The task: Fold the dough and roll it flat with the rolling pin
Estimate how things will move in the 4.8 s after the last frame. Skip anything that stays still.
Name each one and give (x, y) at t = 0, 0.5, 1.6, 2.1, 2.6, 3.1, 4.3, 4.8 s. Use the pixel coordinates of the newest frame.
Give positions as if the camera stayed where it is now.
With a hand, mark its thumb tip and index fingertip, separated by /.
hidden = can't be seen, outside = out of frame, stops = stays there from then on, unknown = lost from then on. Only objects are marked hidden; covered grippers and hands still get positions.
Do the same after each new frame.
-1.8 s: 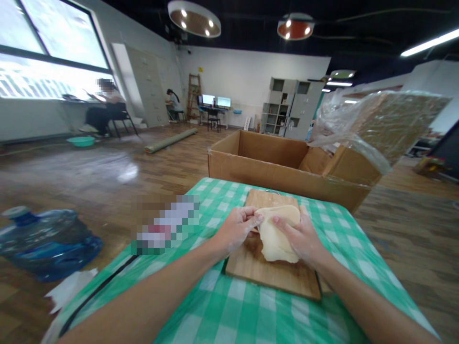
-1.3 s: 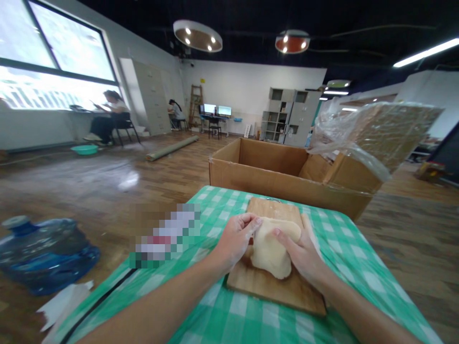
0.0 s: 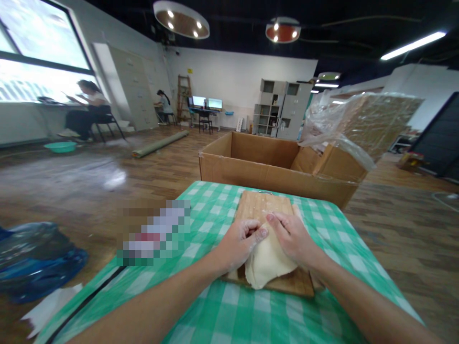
pale dough sheet: (268, 255) (264, 255) (258, 260) (257, 260) (259, 262) (258, 259) (259, 255) (256, 257)
left hand: (271, 230)/(266, 244) (267, 226)/(264, 236) (260, 222)/(257, 238) (259, 220)/(259, 236) (261, 221)/(260, 236) (258, 219)/(257, 234) stops
right hand: (267, 216)/(271, 234) (263, 221)/(265, 237) (259, 226)/(257, 241) (258, 225)/(259, 242) (260, 223)/(259, 240) (259, 225)/(259, 239) (258, 232)/(265, 245) (259, 225)/(264, 241)

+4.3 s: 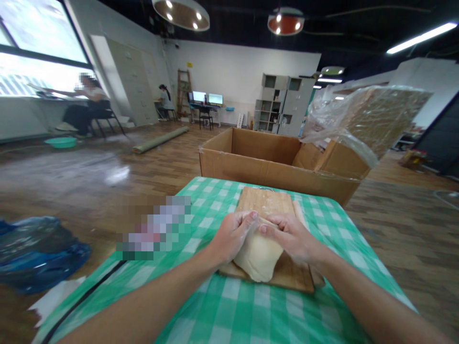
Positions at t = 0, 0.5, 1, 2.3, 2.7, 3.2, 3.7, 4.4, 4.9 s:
pale dough sheet: (259, 251) (256, 253) (256, 243) (265, 247) (265, 247) (269, 231) (263, 239) (258, 247) (261, 255)
left hand: (257, 213)/(254, 234) (256, 212)/(255, 233) (250, 206)/(248, 231) (262, 217)/(263, 231) (257, 211)/(259, 236) (259, 211)/(257, 232) (259, 210)/(258, 230) (259, 212)/(261, 224) (265, 217)/(272, 231)
right hand: (258, 228)/(266, 242) (259, 222)/(264, 238) (259, 227)/(262, 234) (271, 210)/(265, 223) (274, 208)/(265, 219) (285, 202)/(280, 220) (264, 216)/(264, 215) (262, 219)/(264, 232) (263, 215)/(260, 233)

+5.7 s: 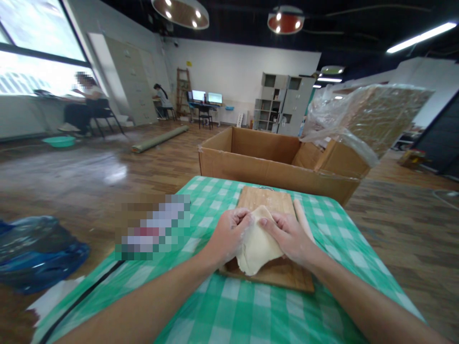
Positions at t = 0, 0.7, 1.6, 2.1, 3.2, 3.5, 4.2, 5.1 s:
pale dough sheet: (258, 243) (259, 252) (258, 251) (257, 253) (250, 230) (257, 229) (260, 227) (262, 239)
left hand: (258, 217)/(253, 231) (262, 217)/(264, 232) (261, 215)/(256, 233) (259, 214)/(254, 230) (242, 199)/(241, 216) (248, 203)/(251, 213) (254, 210)/(255, 224) (259, 217)/(264, 218)
right hand: (261, 219)/(261, 234) (259, 224)/(260, 239) (260, 224)/(263, 240) (258, 228)/(266, 243) (261, 219)/(256, 228) (268, 210)/(266, 225) (268, 210)/(260, 220) (262, 219)/(253, 218)

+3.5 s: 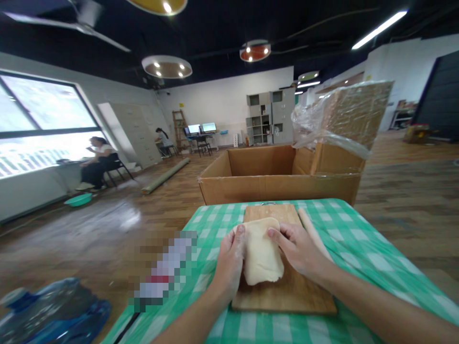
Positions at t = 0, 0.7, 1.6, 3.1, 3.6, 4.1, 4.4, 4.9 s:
pale dough sheet: (262, 251) (265, 248) (268, 261) (269, 255) (273, 249) (270, 256) stops
left hand: (247, 226)/(254, 235) (255, 232)/(261, 246) (261, 239)/(268, 237) (261, 233)/(265, 240) (267, 240)/(268, 255) (261, 236)/(267, 251) (255, 232)/(262, 255) (255, 231)/(265, 246)
right hand: (268, 229)/(271, 244) (268, 229)/(265, 240) (263, 241)/(256, 240) (259, 255)/(254, 242) unknown

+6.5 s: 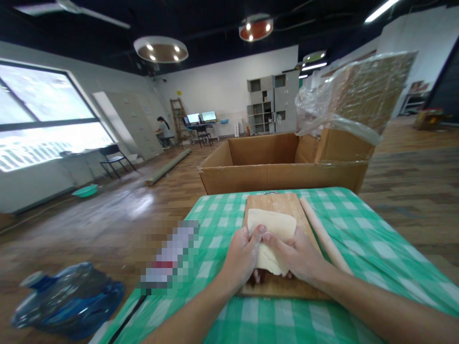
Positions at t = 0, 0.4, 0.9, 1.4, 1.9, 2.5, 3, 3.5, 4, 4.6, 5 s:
pale dough sheet: (271, 239) (271, 237) (269, 237) (268, 243) (260, 236) (260, 232) (272, 235) (272, 233) (270, 237) (260, 238) (258, 238)
left hand: (266, 226)/(268, 238) (268, 228)/(271, 239) (261, 225)/(267, 256) (259, 224)/(267, 240) (248, 216)/(257, 225) (250, 218)/(254, 223) (266, 227)/(269, 228) (265, 227)/(269, 236) (256, 224)/(257, 246) (246, 217)/(246, 242) (244, 215)/(243, 241)
right hand: (263, 234)/(259, 229) (262, 237)/(258, 241) (264, 233)/(259, 245) (263, 235)/(258, 245) (268, 227)/(269, 256) (271, 225)/(267, 250) (263, 235)/(257, 238) (263, 238)/(260, 247) (261, 244)/(262, 258) (262, 241)/(265, 267) (263, 238)/(273, 272)

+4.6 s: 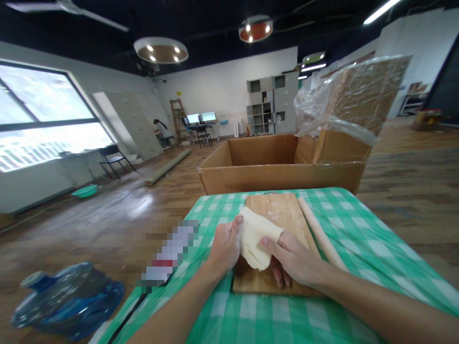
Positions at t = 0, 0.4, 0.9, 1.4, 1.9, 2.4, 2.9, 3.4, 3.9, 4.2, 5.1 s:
pale dough sheet: (258, 237) (256, 237) (264, 235) (265, 231) (266, 231) (264, 235) (263, 233) (265, 235) (266, 235) (264, 234) (259, 236)
left hand: (245, 217)/(245, 241) (243, 215)/(241, 240) (257, 225)/(261, 243) (262, 227)/(264, 235) (262, 230)/(258, 262) (252, 222)/(255, 243) (261, 230)/(263, 244) (264, 237)/(267, 250) (264, 237)/(260, 258) (262, 234)/(254, 253) (251, 221)/(253, 242)
right hand: (260, 239)/(263, 265) (261, 237)/(271, 269) (258, 242)/(256, 253) (259, 239)/(257, 253) (261, 236)/(258, 253) (262, 232)/(263, 252) (262, 232)/(259, 253) (261, 239)/(262, 254) stops

